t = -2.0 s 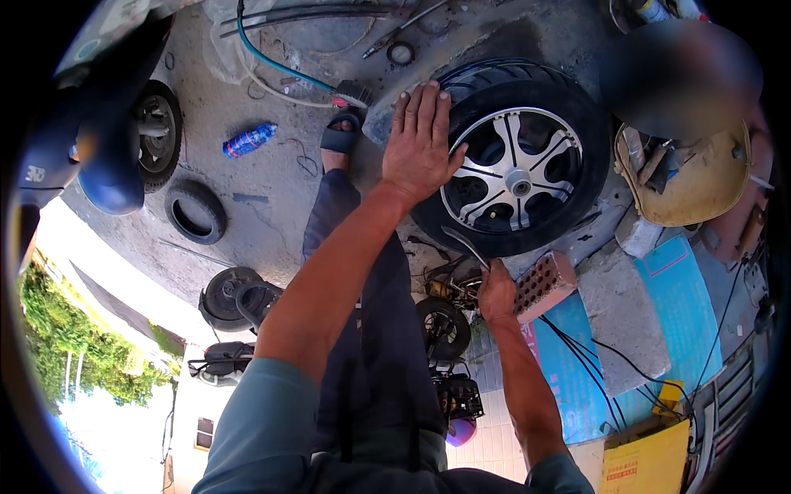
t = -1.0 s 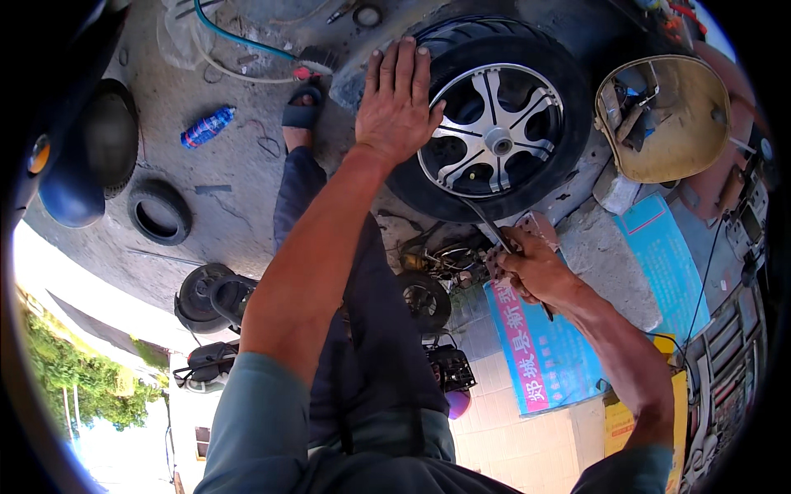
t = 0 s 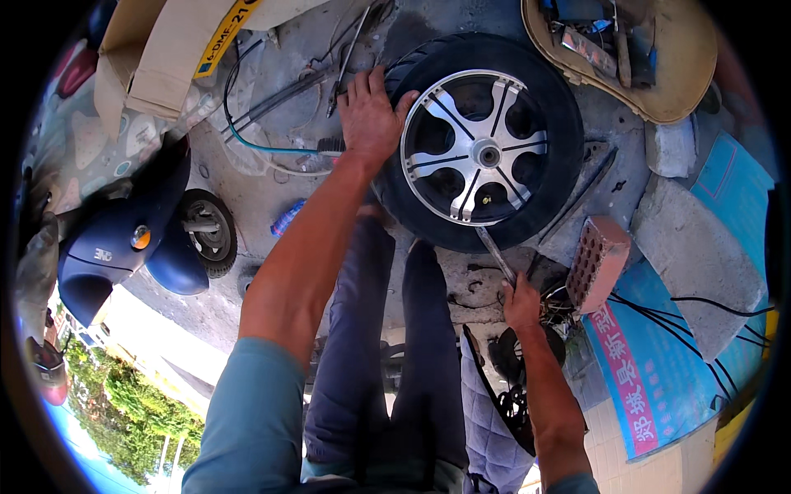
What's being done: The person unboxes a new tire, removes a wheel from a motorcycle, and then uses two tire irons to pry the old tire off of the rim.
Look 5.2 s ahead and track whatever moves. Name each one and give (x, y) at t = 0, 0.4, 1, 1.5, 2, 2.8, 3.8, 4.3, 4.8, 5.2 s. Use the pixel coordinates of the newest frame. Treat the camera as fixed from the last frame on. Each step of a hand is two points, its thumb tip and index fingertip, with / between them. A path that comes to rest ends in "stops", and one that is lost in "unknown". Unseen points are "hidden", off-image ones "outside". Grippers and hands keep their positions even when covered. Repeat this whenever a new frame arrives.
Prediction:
silver steel tire iron: (502, 266) (503, 262) (500, 262) (495, 265) (417, 263) (524, 198) (463, 281) (460, 276) (406, 262) (408, 261)
left hand: (416, 94)/(379, 67) (414, 130)/(368, 107) (400, 129)/(375, 106) (421, 155)/(347, 115) (434, 123)/(400, 55) (422, 140)/(385, 98) (421, 140)/(420, 104) (417, 143)/(361, 105) (416, 136)/(374, 93) (405, 136)/(376, 97)
right hand: (505, 283)/(513, 276) (506, 279)/(515, 271) (503, 279)/(514, 270) (495, 286)/(507, 276) (402, 289)/(400, 294) (554, 198)/(560, 193) (463, 313)/(479, 289) (452, 306)/(469, 286) (387, 294)/(409, 275) (394, 291)/(414, 270)

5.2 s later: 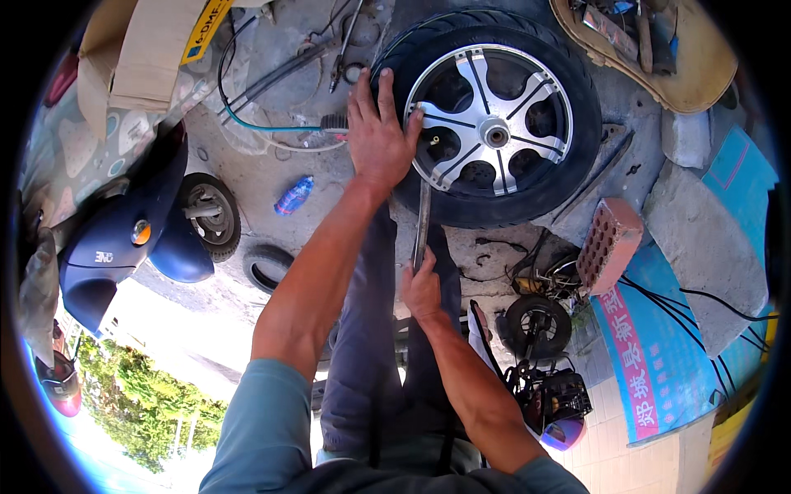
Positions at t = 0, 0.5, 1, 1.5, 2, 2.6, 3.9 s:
dark steel tire iron: (595, 177) (595, 177) (603, 176) (620, 229) (524, 139) (514, 137) (505, 223)
left hand: (421, 107)/(389, 66) (424, 108)/(393, 66) (417, 102)/(388, 66) (421, 104)/(392, 66) (429, 105)/(401, 64) (430, 105)/(403, 63) (455, 65)/(478, 33)
right hand: (405, 265)/(426, 245) (390, 273)/(400, 260) (581, 194)/(600, 192) (605, 262)/(604, 265) (542, 134)/(544, 123) (537, 133)/(538, 120) (539, 254)/(536, 234)

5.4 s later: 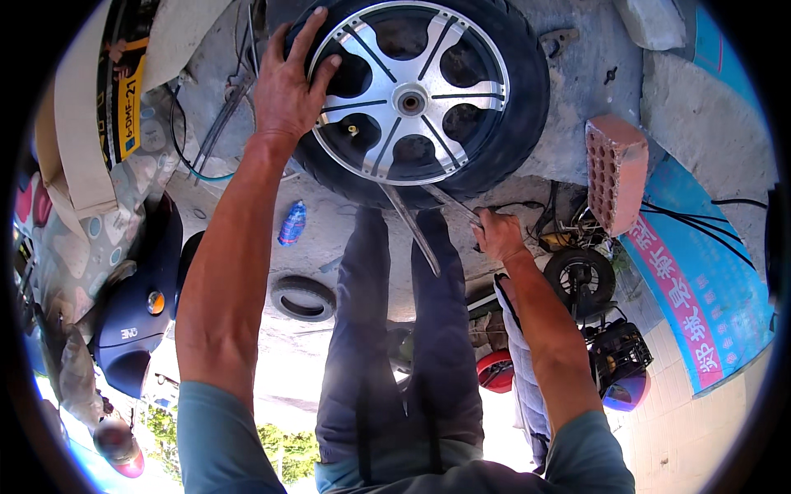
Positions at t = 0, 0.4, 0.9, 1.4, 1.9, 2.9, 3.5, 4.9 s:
left hand: (345, 58)/(327, 13) (338, 55)/(320, 11) (338, 59)/(320, 13) (331, 58)/(306, 13) (334, 62)/(317, 20) (320, 74)/(302, 33) (330, 71)/(313, 29) (335, 54)/(314, 9)
right hand: (474, 229)/(477, 216) (472, 219)/(478, 207) (467, 209)/(473, 201) (462, 227)/(460, 223) (534, 83)/(539, 78) (498, 46)/(510, 50) (517, 51)/(526, 40) (474, 179)/(508, 179)

